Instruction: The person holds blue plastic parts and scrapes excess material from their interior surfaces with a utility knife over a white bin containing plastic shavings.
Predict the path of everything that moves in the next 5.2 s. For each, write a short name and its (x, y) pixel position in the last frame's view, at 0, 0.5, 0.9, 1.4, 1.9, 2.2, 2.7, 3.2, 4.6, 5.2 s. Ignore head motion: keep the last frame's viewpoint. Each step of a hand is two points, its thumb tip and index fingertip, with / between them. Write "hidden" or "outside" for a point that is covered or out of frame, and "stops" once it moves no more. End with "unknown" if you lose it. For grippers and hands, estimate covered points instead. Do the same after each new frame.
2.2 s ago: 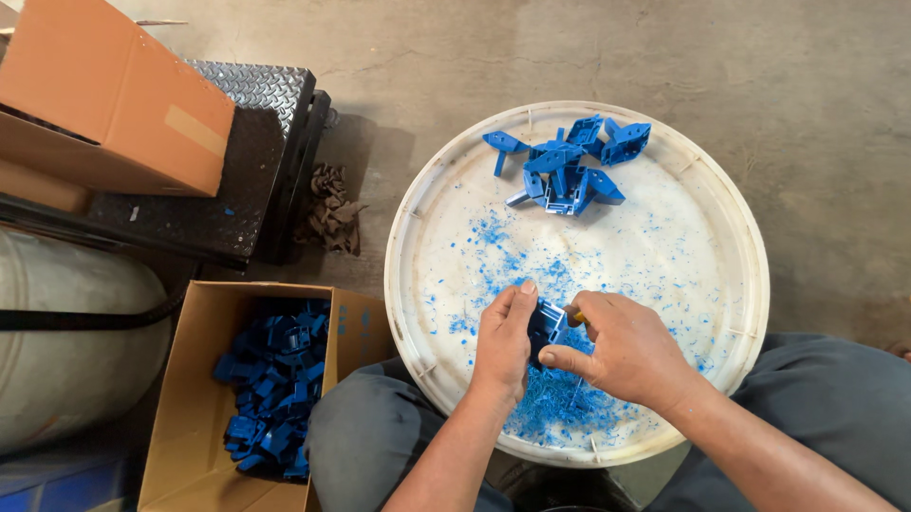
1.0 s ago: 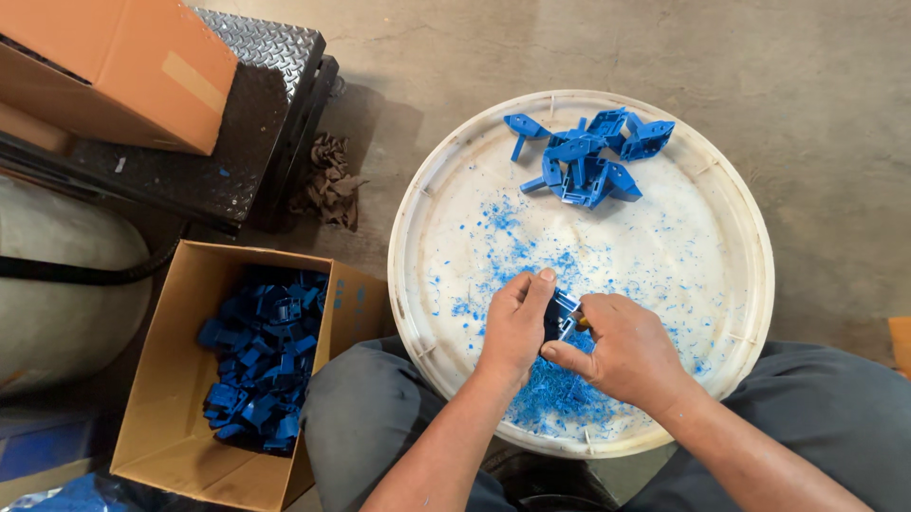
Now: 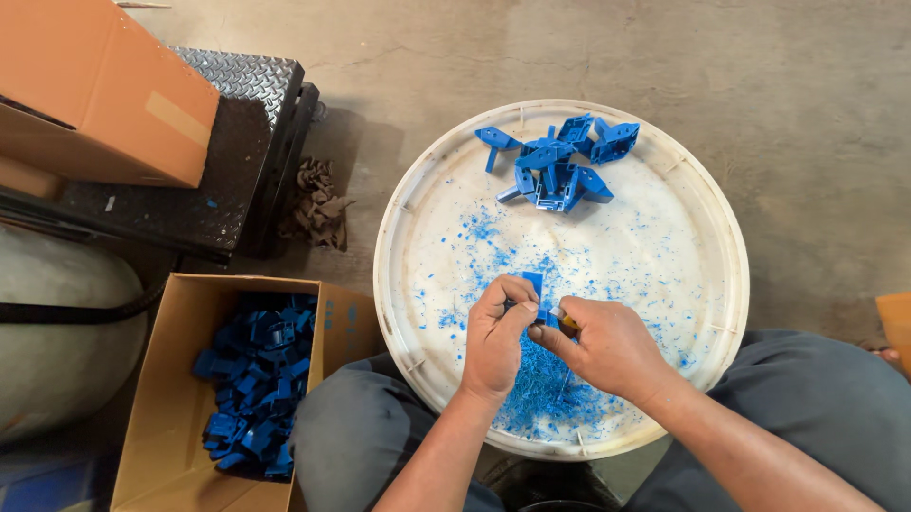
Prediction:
blue plastic part: (532, 296) (533, 297) (527, 319) (533, 325) (533, 325) (535, 327) (535, 329) (520, 309) (536, 329) (538, 333)
yellow utility knife: (568, 323) (567, 330) (574, 336) (573, 332) (573, 334) (578, 330) (569, 331) (568, 302) (568, 321) (563, 330)
left hand: (530, 307)/(525, 309) (532, 309)/(527, 311) (523, 290)/(524, 302) (512, 275)/(514, 297) (515, 277)/(519, 299) (516, 278)/(518, 304) (516, 279)/(518, 315) (546, 296)/(530, 294) (530, 282)/(531, 303) (534, 286)/(534, 307)
right hand: (531, 338)/(575, 338) (534, 332)/(576, 345) (550, 340)/(562, 346) (551, 344)/(548, 332) (549, 349)/(548, 332) (545, 349)/(547, 328) (545, 343)/(546, 320) (571, 312)/(563, 297) (530, 377)/(559, 317) (532, 383)/(561, 332)

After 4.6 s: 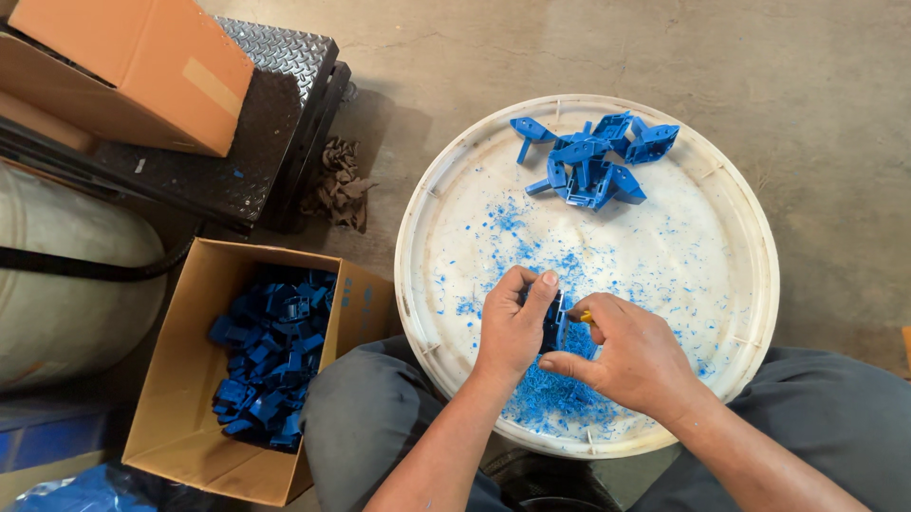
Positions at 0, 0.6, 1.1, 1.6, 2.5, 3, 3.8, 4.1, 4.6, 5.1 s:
blue plastic part: (552, 323) (553, 327) (554, 324) (553, 323) (552, 324) (549, 322) (540, 304) (540, 305) (558, 328) (558, 328)
yellow utility knife: (585, 317) (579, 326) (574, 338) (577, 336) (579, 340) (578, 345) (575, 332) (573, 335) (595, 310) (594, 319)
left hand: (551, 276)/(549, 297) (554, 280)/(552, 301) (550, 277)/(546, 301) (549, 275)/(546, 299) (545, 275)/(543, 302) (538, 274)/(540, 300) (503, 269)/(516, 284) (504, 267)/(515, 291) (550, 282)/(547, 299) (551, 281)/(549, 302)
right hand: (542, 369)/(576, 313) (543, 375)/(577, 328) (544, 369)/(577, 342) (541, 368)/(581, 343) (541, 367)/(590, 351) (540, 366)/(589, 358) (541, 331)/(576, 348) (546, 332)/(576, 347) (579, 305)/(589, 308) (579, 318)/(585, 320)

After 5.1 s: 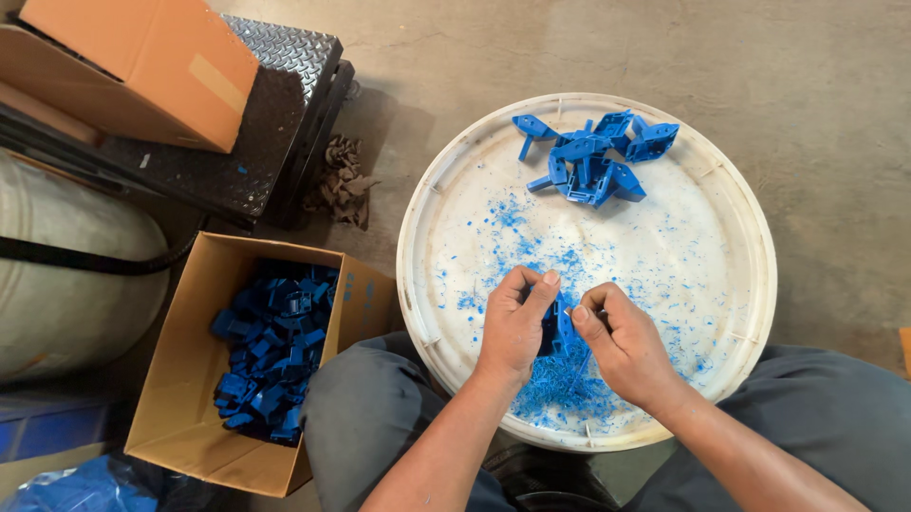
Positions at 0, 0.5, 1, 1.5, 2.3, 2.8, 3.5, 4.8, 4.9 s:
blue plastic part: (558, 323) (550, 315) (548, 324) (543, 313) (532, 304) (543, 310) (542, 311) (551, 310) (552, 311)
yellow utility knife: (594, 314) (594, 329) (597, 326) (582, 338) (591, 337) (575, 323) (570, 327) (585, 322) (584, 324)
left hand: (552, 276)/(549, 297) (541, 267)/(538, 287) (553, 276)/(546, 295) (533, 270)/(529, 289) (516, 259)/(519, 279) (526, 264)/(527, 286) (528, 266)/(529, 288) (526, 262)/(534, 294) (526, 262)/(534, 300)
right hand: (579, 313)/(585, 316) (576, 331)/(587, 333) (566, 329)/(589, 319) (565, 333)/(571, 349) (563, 362)/(562, 323) (540, 354)/(567, 321) (541, 353)/(567, 325) (554, 356)/(576, 318) (554, 355)/(578, 326)

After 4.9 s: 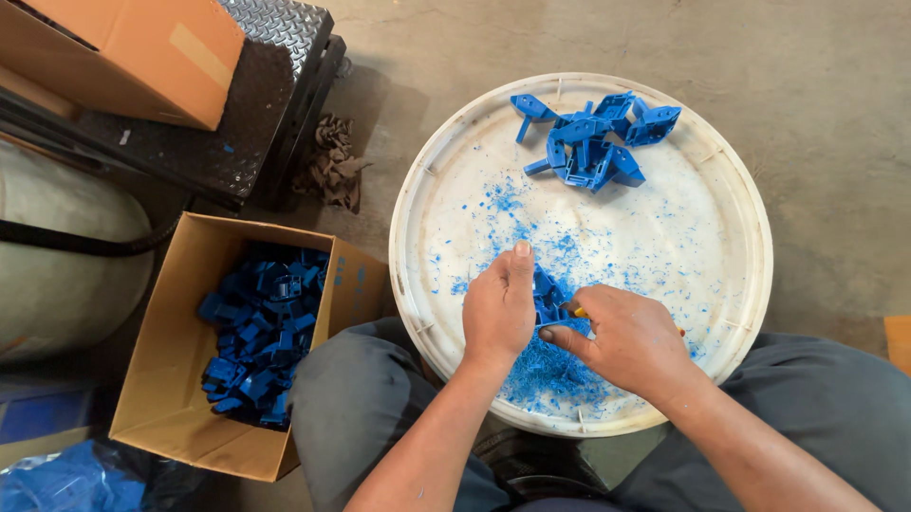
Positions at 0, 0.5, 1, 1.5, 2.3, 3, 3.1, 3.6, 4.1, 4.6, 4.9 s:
blue plastic part: (547, 297) (547, 301) (540, 289) (542, 294) (553, 304) (508, 271) (507, 275) (507, 280) (518, 289) stops
yellow utility knife: (578, 310) (581, 324) (582, 327) (584, 312) (577, 301) (579, 288) (585, 299) (542, 317) (534, 309) (537, 313) (527, 325)
left hand: (522, 247)/(528, 286) (523, 247)/(535, 287) (505, 246)/(528, 264) (498, 259)/(529, 262) (542, 276)/(541, 273) (494, 245)/(495, 267) (487, 250)/(491, 263) (493, 255)/(488, 260) (504, 267)/(499, 272) stops
right hand: (547, 341)/(572, 313) (547, 341)/(578, 329) (547, 343)/(588, 343) (542, 338)/(567, 302) (553, 310)/(572, 317) (570, 305)/(562, 280) (579, 311)/(564, 290) (549, 332)/(531, 313) (543, 329)/(534, 311) (542, 339)/(539, 329) (541, 349)/(531, 327)

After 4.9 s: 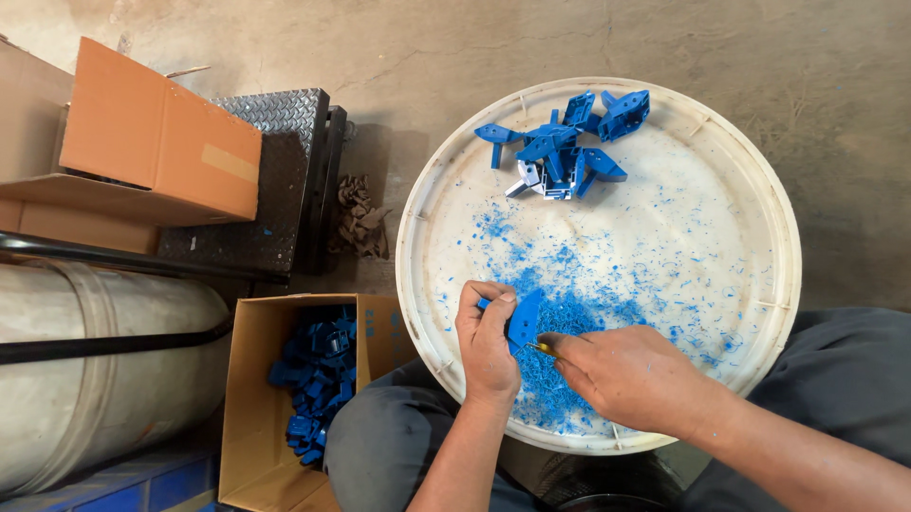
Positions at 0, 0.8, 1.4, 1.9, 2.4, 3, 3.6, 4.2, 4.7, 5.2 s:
yellow utility knife: (547, 348) (562, 344) (569, 324) (578, 333) (560, 347) (556, 350) (561, 338) (566, 341) (553, 349) (553, 339)
left hand: (507, 298)/(502, 304) (508, 302)/(503, 308) (523, 302)/(522, 286) (516, 292)/(520, 300) (513, 308)/(512, 316) (514, 307)/(511, 321) stops
right hand: (564, 371)/(553, 349) (570, 365)/(580, 358) (577, 341)/(580, 357) (577, 337)/(581, 358) (570, 364)/(575, 365) (568, 373)/(573, 364) (571, 365)/(567, 350) (576, 362)/(577, 346) (560, 370)/(552, 343) (560, 361)/(557, 333)

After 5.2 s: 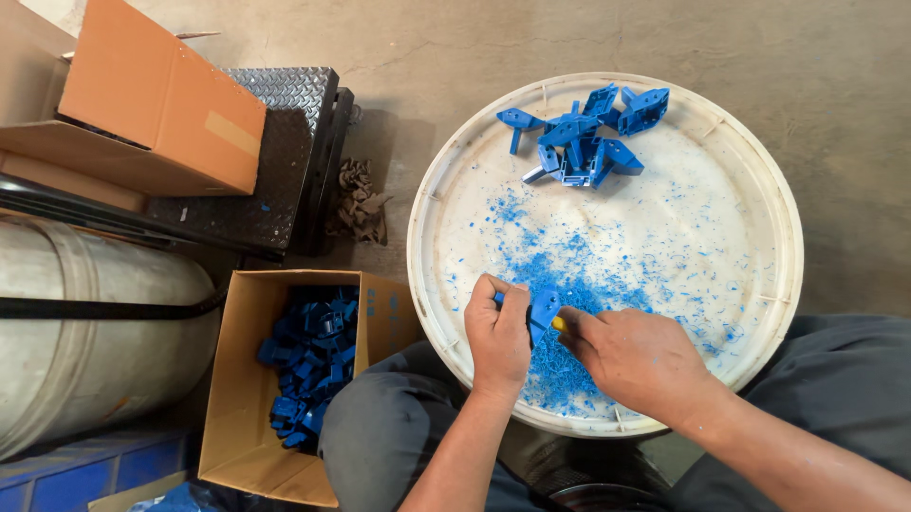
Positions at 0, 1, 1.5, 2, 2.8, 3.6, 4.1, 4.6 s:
yellow utility knife: (559, 323) (578, 321) (599, 295) (612, 262) (582, 332) (581, 339) (577, 333) (575, 319)
left hand: (520, 285)/(517, 304) (515, 284)/(512, 301) (515, 273)/(551, 275) (589, 320)/(536, 272) (578, 359)/(572, 307) (578, 364)/(576, 316) (582, 351)/(569, 309) (591, 329)/(566, 300)
right hand: (566, 344)/(562, 317) (579, 333)/(579, 320) (579, 306)/(592, 331) (613, 282)/(593, 262) (594, 344)/(591, 324) (593, 350)/(591, 332) (594, 347)/(587, 323) (596, 331)/(580, 310)

